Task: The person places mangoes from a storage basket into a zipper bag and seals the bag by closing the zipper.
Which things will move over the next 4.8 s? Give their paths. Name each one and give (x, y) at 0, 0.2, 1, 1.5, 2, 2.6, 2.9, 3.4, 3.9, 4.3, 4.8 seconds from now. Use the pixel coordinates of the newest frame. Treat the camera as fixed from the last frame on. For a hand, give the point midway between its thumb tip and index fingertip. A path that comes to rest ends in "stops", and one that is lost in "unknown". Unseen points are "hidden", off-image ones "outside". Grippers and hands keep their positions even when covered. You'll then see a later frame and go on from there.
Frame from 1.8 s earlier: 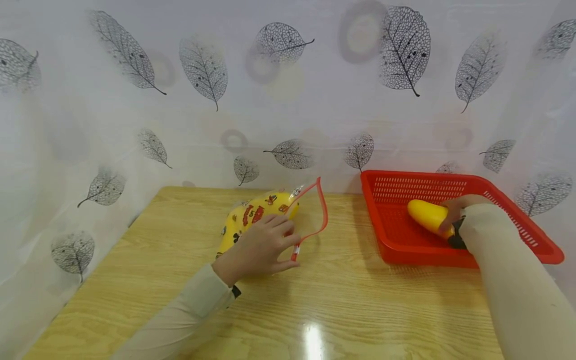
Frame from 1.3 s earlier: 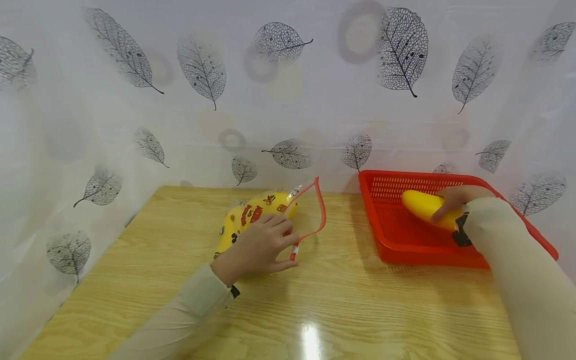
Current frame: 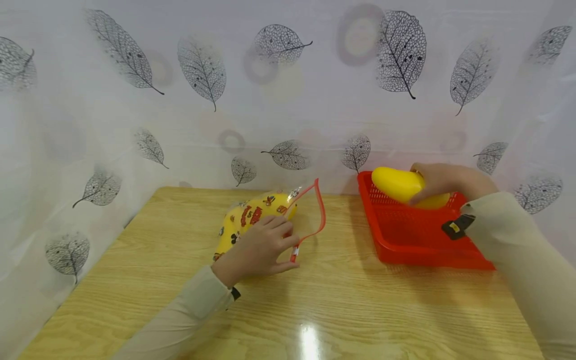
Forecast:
yellow mango: (409, 188) (404, 187) (369, 197) (346, 206) (329, 212) (319, 214) (313, 216) (307, 218) (301, 213) (294, 215) (293, 214)
left hand: (297, 257) (297, 257) (298, 256) (298, 255) (298, 255) (299, 254) (300, 254) (297, 254) (297, 250) (294, 248) (288, 243)
right hand: (409, 190) (404, 190) (373, 200) (349, 210) (335, 214) (325, 217) (318, 217) (310, 217) (300, 212) (297, 214) (307, 216)

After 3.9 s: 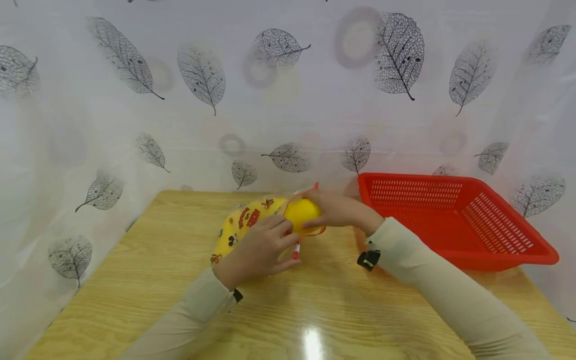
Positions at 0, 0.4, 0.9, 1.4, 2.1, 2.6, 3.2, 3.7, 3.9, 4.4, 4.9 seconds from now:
clear cartoon-print zipper bag: (267, 226) (266, 227) (265, 228) (266, 229) (268, 225) (287, 219) (298, 225) (295, 219) (293, 217) (292, 218) (297, 219)
yellow mango: (301, 216) (294, 218) (293, 217) (293, 220) (278, 212) (281, 203) (295, 203) (293, 198) (291, 197) (288, 200) (299, 203)
yellow mango: (230, 238) (230, 238) (225, 239) (225, 240) (245, 249) (268, 252) (280, 248) (278, 241) (277, 239) (277, 241) (276, 244)
yellow mango: (265, 212) hidden hidden hidden hidden (317, 230) (330, 234) (328, 227) (325, 225) (323, 230) (330, 225)
left hand: (298, 253) (294, 251) (288, 246) (286, 245) (252, 216) (240, 187) (243, 186) (235, 179) (229, 181) (231, 182) (235, 183)
right hand: (300, 214) (297, 216) (307, 219) (311, 199) (316, 184) (336, 166) (357, 170) (354, 164) (350, 162) (288, 163) (238, 185)

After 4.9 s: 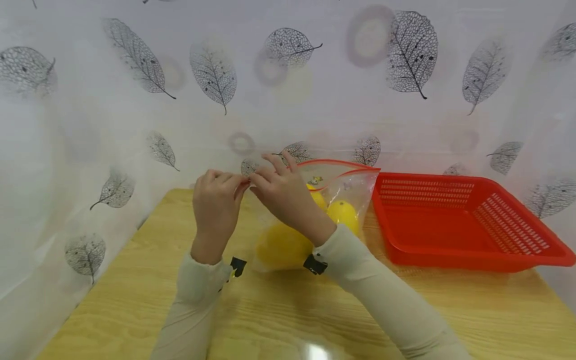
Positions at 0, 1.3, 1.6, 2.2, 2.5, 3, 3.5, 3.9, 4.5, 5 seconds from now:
yellow mango: (311, 202) (317, 205) (317, 205) hidden hidden hidden hidden (303, 214) (304, 210) (306, 210)
yellow mango: (343, 224) (345, 227) (345, 227) (345, 226) (345, 227) (345, 227) (344, 229) (343, 231) (342, 235) (342, 236)
left hand: (247, 182) (251, 188) (252, 189) (253, 189) (256, 188) (255, 193) stops
right hand: (251, 184) (258, 188) (260, 188) (268, 187) (263, 188) (266, 193) (277, 193) (281, 191) (294, 190) (303, 190)

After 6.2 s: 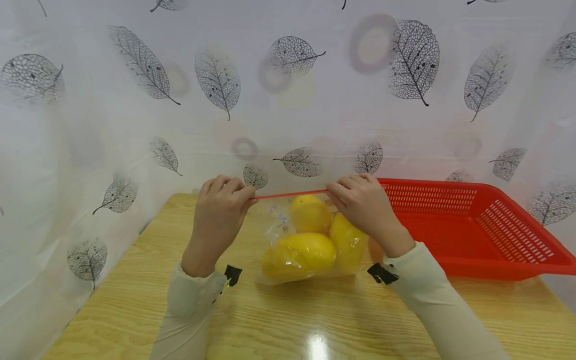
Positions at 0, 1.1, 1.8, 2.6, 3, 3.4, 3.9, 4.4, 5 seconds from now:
clear cartoon-print zipper bag: (314, 234) (314, 236) (314, 236) (314, 237) (314, 239) (319, 246) (329, 257) (340, 256) (352, 260)
yellow mango: (311, 215) (310, 216) (309, 217) (309, 217) (309, 219) (313, 225) (331, 231) (344, 230) (353, 237)
yellow mango: (299, 257) (299, 258) (299, 258) (298, 259) (300, 261) (307, 270) (320, 284) (315, 281) (320, 272)
yellow mango: (347, 242) (347, 243) (346, 243) (346, 244) (347, 244) (350, 246) (355, 252) (344, 289) (356, 289)
left hand: (254, 200) (254, 200) (252, 201) (251, 203) (255, 208) (266, 227) (321, 259) (340, 260) (301, 259)
right hand: (327, 193) (349, 191) (362, 190) (376, 190) (380, 190) (387, 189) (355, 205) (362, 212) (375, 206)

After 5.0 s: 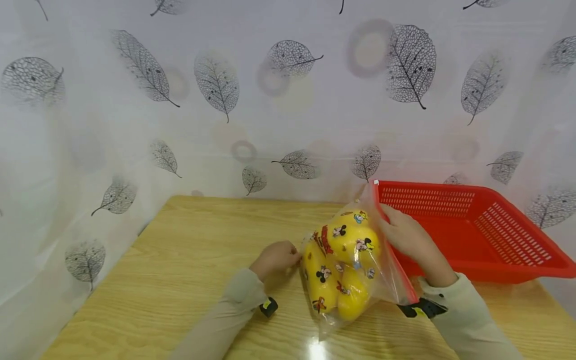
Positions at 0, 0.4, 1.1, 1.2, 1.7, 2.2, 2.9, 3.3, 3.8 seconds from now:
clear cartoon-print zipper bag: (349, 262) (347, 260) (305, 248) (304, 248) (302, 247) (295, 238) (282, 221) stops
yellow mango: (351, 239) (351, 239) (318, 228) (318, 228) (316, 228) (314, 222) (301, 209) (302, 211) (296, 207)
yellow mango: (318, 274) (314, 272) (268, 248) (269, 248) (267, 249) (264, 236) (255, 212) (256, 214) (249, 218)
yellow mango: (353, 291) (346, 291) (295, 270) (295, 270) (293, 269) (286, 256) (272, 235) stops
left hand: (299, 261) (296, 253) (255, 223) (254, 223) (252, 240) (249, 221) (243, 197) (244, 206) (239, 208)
right hand: (372, 209) (373, 213) (337, 216) (337, 214) (346, 234) (341, 230) (328, 222) (328, 221) (323, 214)

